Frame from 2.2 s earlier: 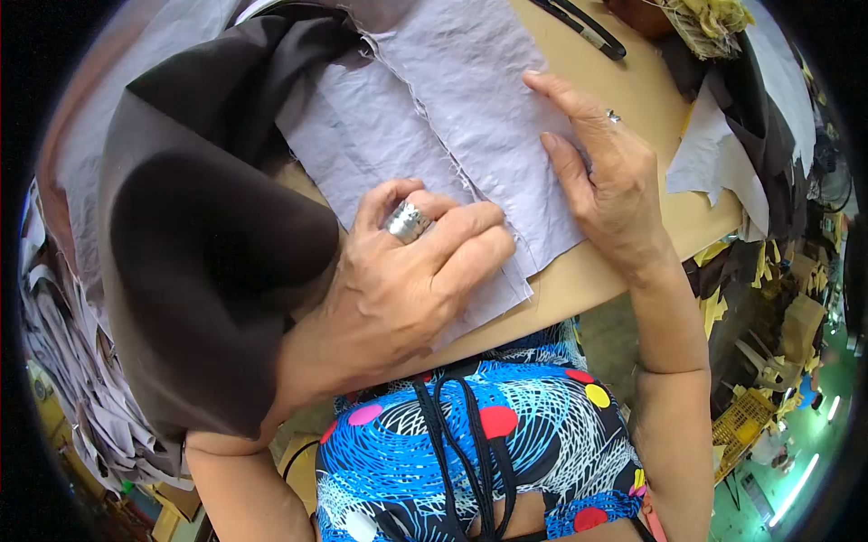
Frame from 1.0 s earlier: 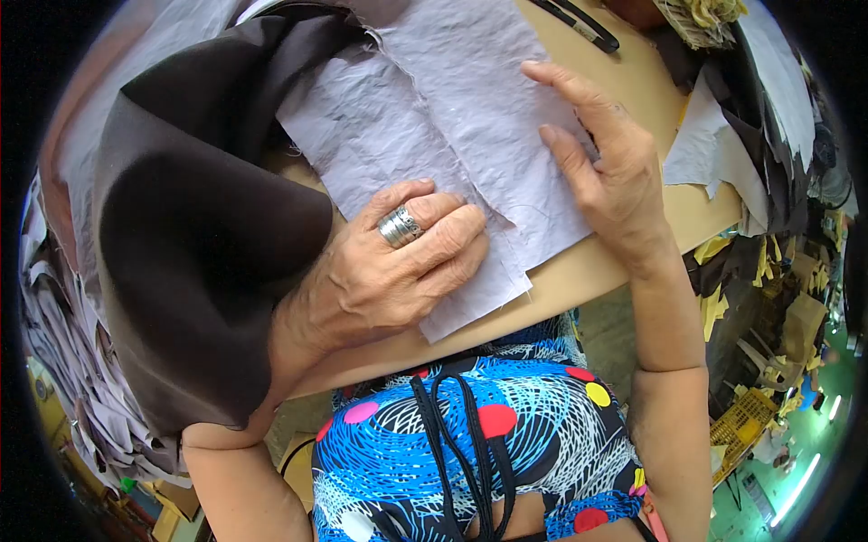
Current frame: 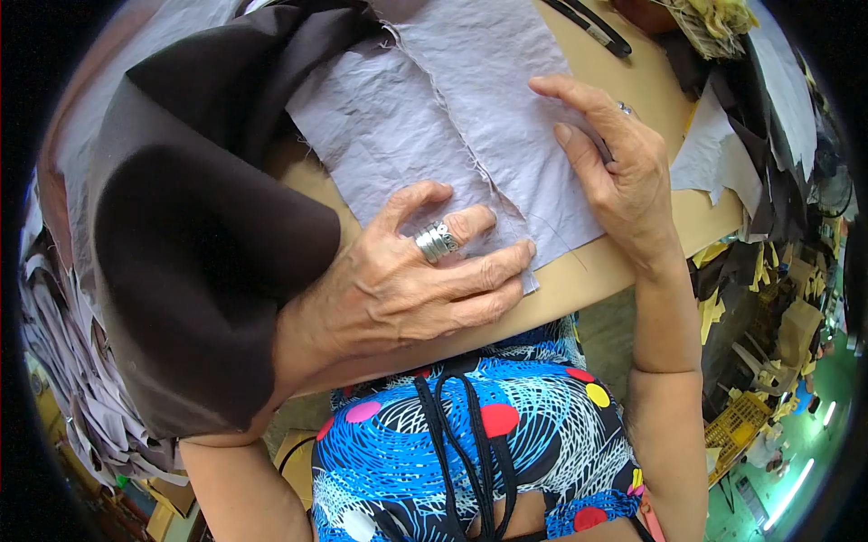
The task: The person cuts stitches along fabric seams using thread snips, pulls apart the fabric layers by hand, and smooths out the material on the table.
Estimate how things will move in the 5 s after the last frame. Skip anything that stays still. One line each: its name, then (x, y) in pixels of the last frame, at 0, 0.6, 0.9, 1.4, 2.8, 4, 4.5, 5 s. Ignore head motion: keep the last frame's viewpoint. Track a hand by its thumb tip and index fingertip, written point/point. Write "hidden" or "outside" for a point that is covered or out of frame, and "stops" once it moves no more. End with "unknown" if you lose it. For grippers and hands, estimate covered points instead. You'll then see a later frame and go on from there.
lavender and dark brown sewn fabric: (373, 133) (374, 127) (377, 124) (380, 126) (368, 117) (372, 116) (373, 108) (368, 116)
left hand: (469, 292)/(507, 278) (461, 254)/(490, 220) (460, 256)/(489, 222) (469, 274)/(491, 248) (468, 234)/(499, 188) (445, 223)/(502, 177) (446, 208)/(499, 162) (444, 225)/(492, 180)
right hand: (562, 124)/(537, 82) (565, 112)/(541, 57) (565, 116)/(541, 58) (562, 117)/(538, 66) (559, 106)/(529, 64) (545, 85)/(515, 34) (545, 81)/(518, 24) (550, 82)/(519, 6)

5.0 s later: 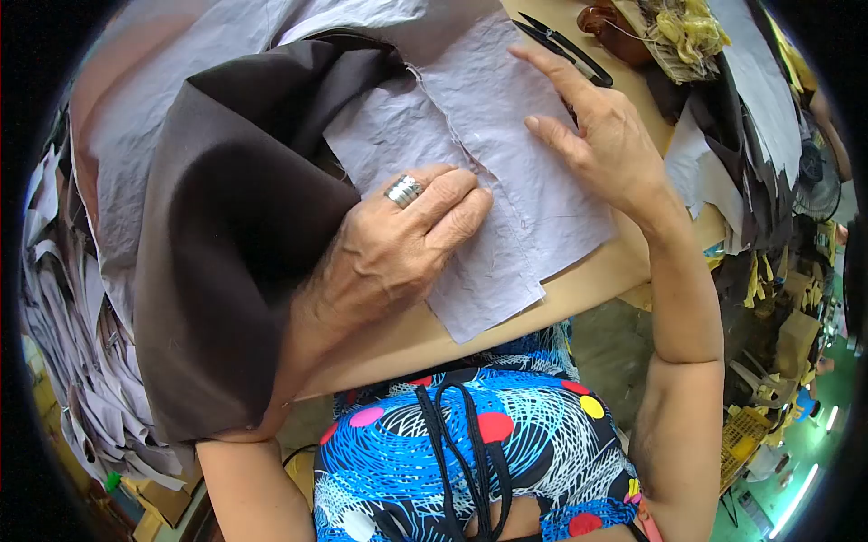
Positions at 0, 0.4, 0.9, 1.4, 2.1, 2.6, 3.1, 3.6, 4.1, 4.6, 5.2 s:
left hand: (447, 240)/(489, 201) (446, 239)/(470, 207) (434, 232)/(463, 195) (447, 243)/(480, 212) (442, 241)/(483, 205) (434, 219)/(470, 180) (441, 226)/(474, 191) (449, 251)/(470, 217) (447, 236)/(473, 209) (454, 234)/(463, 212) (449, 241)/(470, 202)
right hand: (539, 115)/(514, 50) (539, 118)/(507, 61) (531, 125)/(497, 64) (530, 131)/(491, 77) (526, 112)/(482, 68) (522, 103)/(487, 55) (514, 101)/(481, 54) (517, 120)/(486, 55) (532, 119)/(496, 68) (528, 123)/(492, 67) (527, 114)/(489, 63)

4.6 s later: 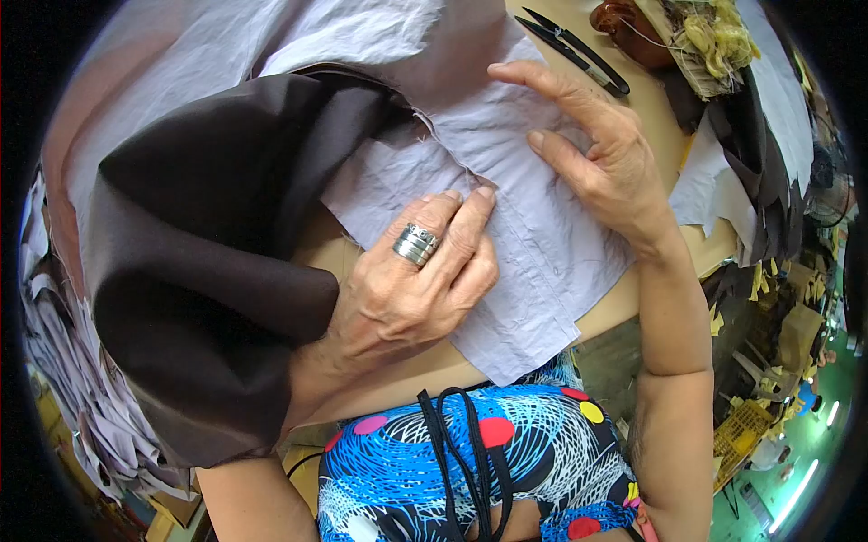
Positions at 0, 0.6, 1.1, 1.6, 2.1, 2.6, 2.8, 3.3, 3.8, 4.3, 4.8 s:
left hand: (459, 263)/(468, 242) (454, 271)/(477, 231) (455, 264)/(468, 233) (452, 256)/(465, 233) (447, 255)/(470, 224) (447, 256)/(463, 214) (445, 252)/(455, 212) (461, 261)/(476, 222) (445, 236)/(467, 195) (435, 231)/(452, 214) (441, 231)/(457, 218)
right hand: (540, 139)/(500, 76) (539, 129)/(496, 71) (536, 118)/(493, 58) (528, 116)/(482, 63) (527, 115)/(483, 65) (524, 115)/(485, 48) (530, 108)/(487, 48) (530, 105)/(487, 50) (537, 131)/(495, 67) (521, 106)/(483, 37) (522, 108)/(477, 46)

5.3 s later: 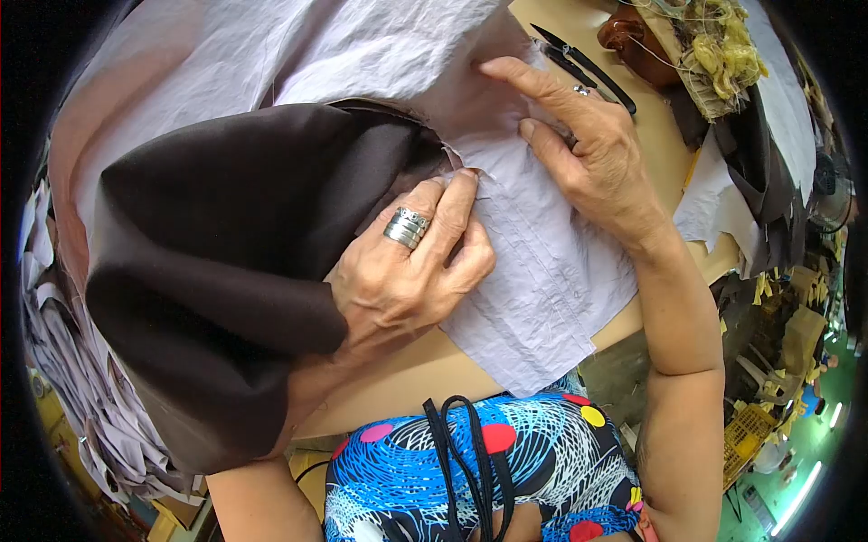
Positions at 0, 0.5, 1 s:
right hand: (529, 120)/(486, 64) (522, 107)/(493, 30) (528, 120)/(487, 51)

